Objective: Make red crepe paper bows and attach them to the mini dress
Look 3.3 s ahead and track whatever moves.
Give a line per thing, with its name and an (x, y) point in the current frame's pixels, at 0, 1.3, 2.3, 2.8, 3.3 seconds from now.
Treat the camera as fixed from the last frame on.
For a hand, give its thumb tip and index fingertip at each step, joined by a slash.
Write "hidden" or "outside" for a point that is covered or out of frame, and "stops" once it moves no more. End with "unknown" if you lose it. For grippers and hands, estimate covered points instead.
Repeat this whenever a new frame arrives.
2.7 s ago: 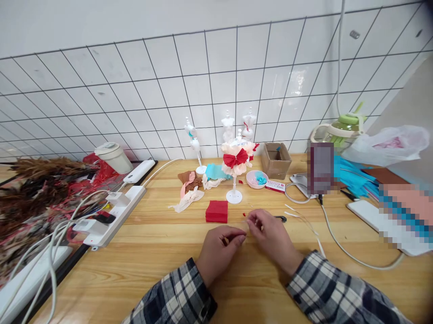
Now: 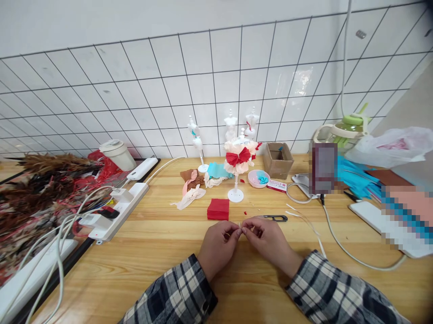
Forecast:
small piece of white tape: (240, 227) (238, 231) (240, 231) (244, 231) (267, 204)
right hand: (245, 230)/(241, 232) (244, 233)/(239, 234) (245, 235)/(241, 236) (245, 225)/(247, 228) (269, 199)/(271, 196)

